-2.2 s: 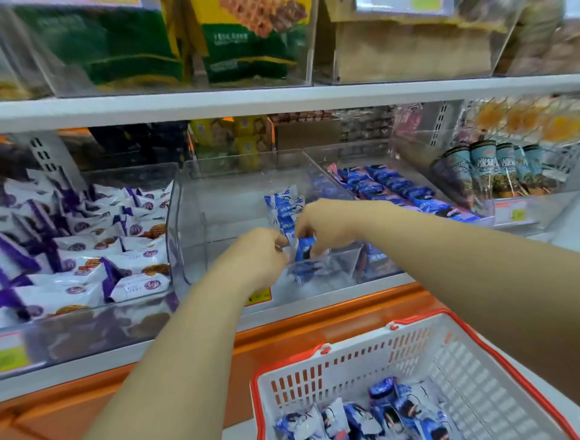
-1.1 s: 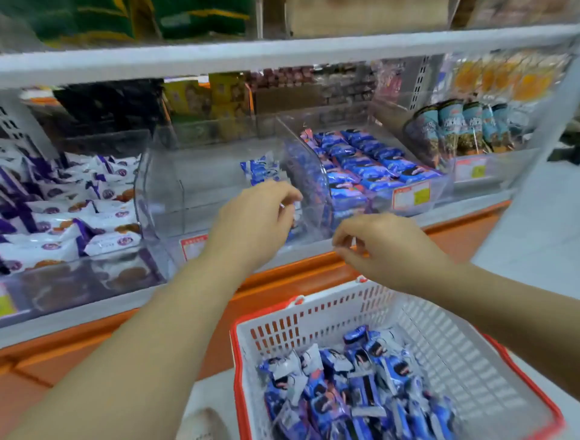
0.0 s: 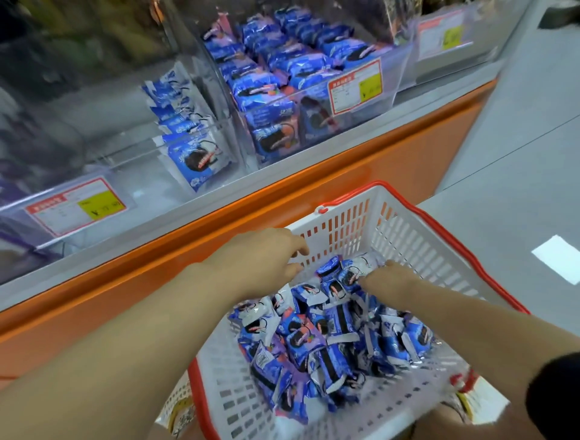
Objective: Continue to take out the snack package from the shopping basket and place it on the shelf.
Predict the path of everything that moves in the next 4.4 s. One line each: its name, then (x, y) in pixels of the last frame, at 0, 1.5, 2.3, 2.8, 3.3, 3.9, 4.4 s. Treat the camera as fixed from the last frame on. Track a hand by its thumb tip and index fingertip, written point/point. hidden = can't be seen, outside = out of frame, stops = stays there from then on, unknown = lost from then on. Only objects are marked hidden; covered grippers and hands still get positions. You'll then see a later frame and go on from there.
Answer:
blue and white cookie packet: hidden (173, 136) (173, 129) (196, 141) stops
left hand: (303, 264)/(310, 249) (166, 160)/(182, 173) (180, 156)/(192, 164) (172, 152)/(181, 163) (185, 98)/(200, 85) (347, 327)/(346, 322) (379, 348)/(373, 324)
right hand: (384, 289)/(372, 287) (199, 149)/(201, 153) (200, 130)/(192, 126) (203, 95)/(188, 96) (303, 185)/(294, 182) (415, 324)/(395, 306) (428, 349)/(421, 329)

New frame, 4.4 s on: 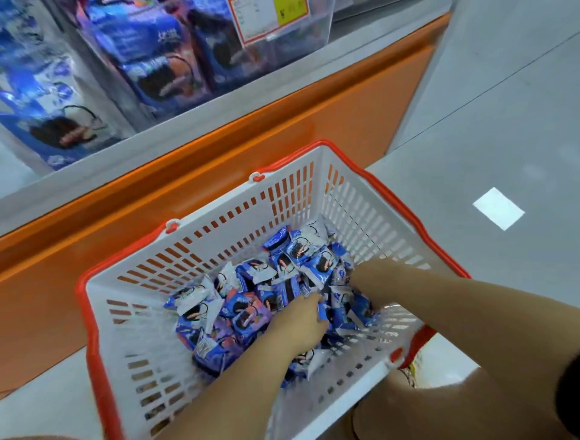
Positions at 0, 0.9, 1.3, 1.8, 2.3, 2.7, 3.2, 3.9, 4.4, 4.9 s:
blue and white cookie packet: hidden (17, 50) outside outside outside outside outside outside stops
left hand: (328, 321)/(323, 296) outside outside outside outside outside outside (283, 291)/(283, 280) (298, 298)/(300, 287) (245, 254)/(228, 242)
right hand: (376, 315)/(370, 295) (21, 111)/(26, 28) outside outside outside outside (108, 6)/(91, 6) (350, 273)/(331, 269) (351, 308)/(342, 296) (245, 246)/(249, 211)

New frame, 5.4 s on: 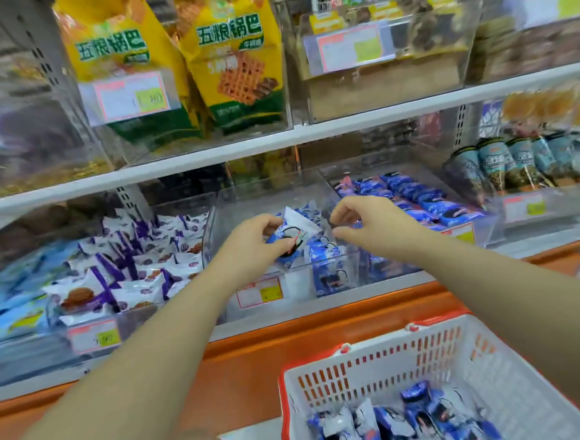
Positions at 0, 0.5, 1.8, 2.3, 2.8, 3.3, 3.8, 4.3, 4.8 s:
blue and white cookie packet: (294, 234) (277, 222) hidden (276, 227) (276, 227) (276, 227) (276, 227) hidden hidden
blue and white cookie packet: hidden hidden hidden hidden hidden hidden (412, 305) (321, 241) (269, 223)
left hand: (293, 242)/(284, 228) (275, 225)/(271, 214) (286, 214)/(290, 207) (413, 347)/(417, 341) outside (428, 430)/(426, 419) (405, 305)/(396, 289) (308, 245)/(285, 209) (268, 231)/(259, 218)
right hand: (332, 232)/(330, 226) (317, 213)/(313, 202) (333, 219)/(330, 210) (456, 388)/(444, 382) outside outside (396, 300)/(400, 295) (321, 253)/(321, 234) (328, 215)/(328, 201)

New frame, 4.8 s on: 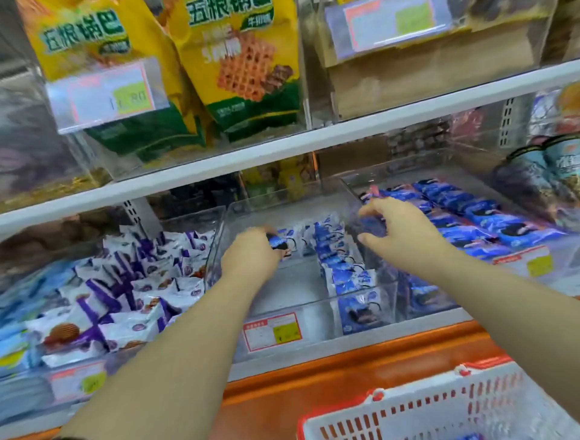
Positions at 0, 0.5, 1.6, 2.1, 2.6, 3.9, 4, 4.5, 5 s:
blue and white cookie packet: (285, 243) (299, 252) (296, 252) (296, 252) (296, 252) (296, 252) (296, 252) hidden hidden
blue and white cookie packet: hidden hidden hidden hidden hidden (417, 294) (392, 276) (296, 250) (299, 259)
left hand: (284, 252)/(275, 236) (296, 260)/(288, 249) (441, 402)/(441, 392) outside outside (408, 288)/(383, 265) (386, 277)/(365, 258) (294, 261)/(289, 247) (290, 264)/(290, 254)
right hand: (357, 236)/(357, 217) (352, 236)/(348, 227) outside outside outside (412, 296)/(408, 291) (402, 277)/(396, 273) (361, 246)/(357, 231) (360, 249)/(350, 229)

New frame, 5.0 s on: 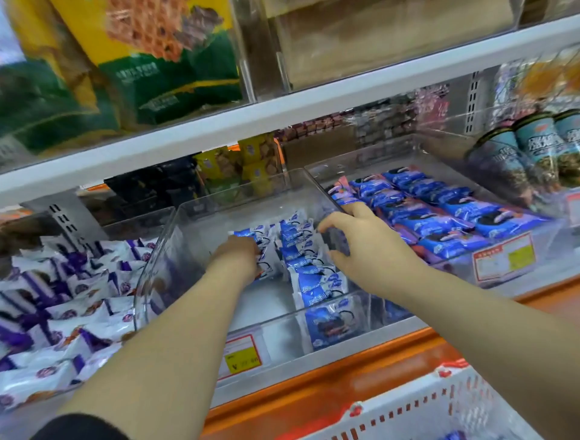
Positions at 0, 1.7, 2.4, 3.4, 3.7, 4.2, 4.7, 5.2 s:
blue and white cookie packet: (265, 263) (252, 260) (252, 260) hidden hidden hidden hidden hidden
blue and white cookie packet: hidden hidden outside (305, 258) (262, 241) (266, 274) (273, 274) (268, 277)
left hand: (256, 269)/(255, 257) outside outside (277, 254)/(282, 241) (278, 255)/(282, 229) (257, 282)/(253, 267) (254, 272)/(259, 255) (297, 271)/(306, 258)
right hand: (329, 249)/(318, 227) outside outside (322, 237)/(332, 239) (281, 229)/(279, 231) (320, 264)/(312, 238) (318, 263)/(313, 240) (342, 265)/(339, 245)

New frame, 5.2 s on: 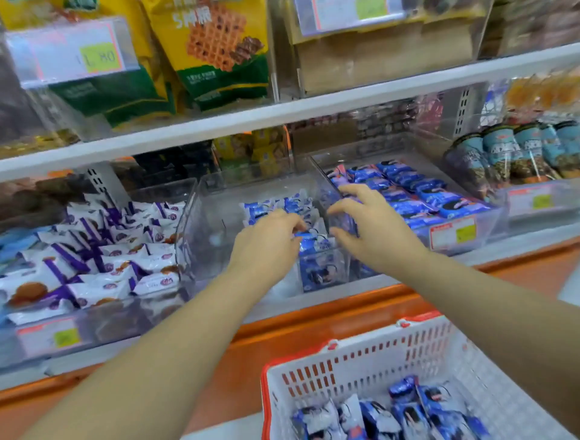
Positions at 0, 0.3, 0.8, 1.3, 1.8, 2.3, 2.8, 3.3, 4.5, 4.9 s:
blue and white cookie packet: hidden hidden hidden hidden (417, 356) (335, 251) (289, 222) (278, 250) (271, 253) (271, 253)
left hand: (297, 234)/(304, 225) (385, 331)/(386, 321) (396, 424)/(397, 419) (405, 421)/(405, 418) (436, 387)/(413, 336) (337, 255)/(319, 231) (289, 233)/(287, 217) (279, 255)/(273, 237) (387, 344)/(386, 335) (376, 434)/(377, 428)
right hand: (332, 232)/(331, 216) (395, 303)/(393, 298) outside/(451, 428) outside/(444, 433) (405, 353)/(426, 347) (343, 261)/(341, 247) (323, 216)/(324, 201) (337, 230)/(332, 202) (408, 334)/(399, 327) outside

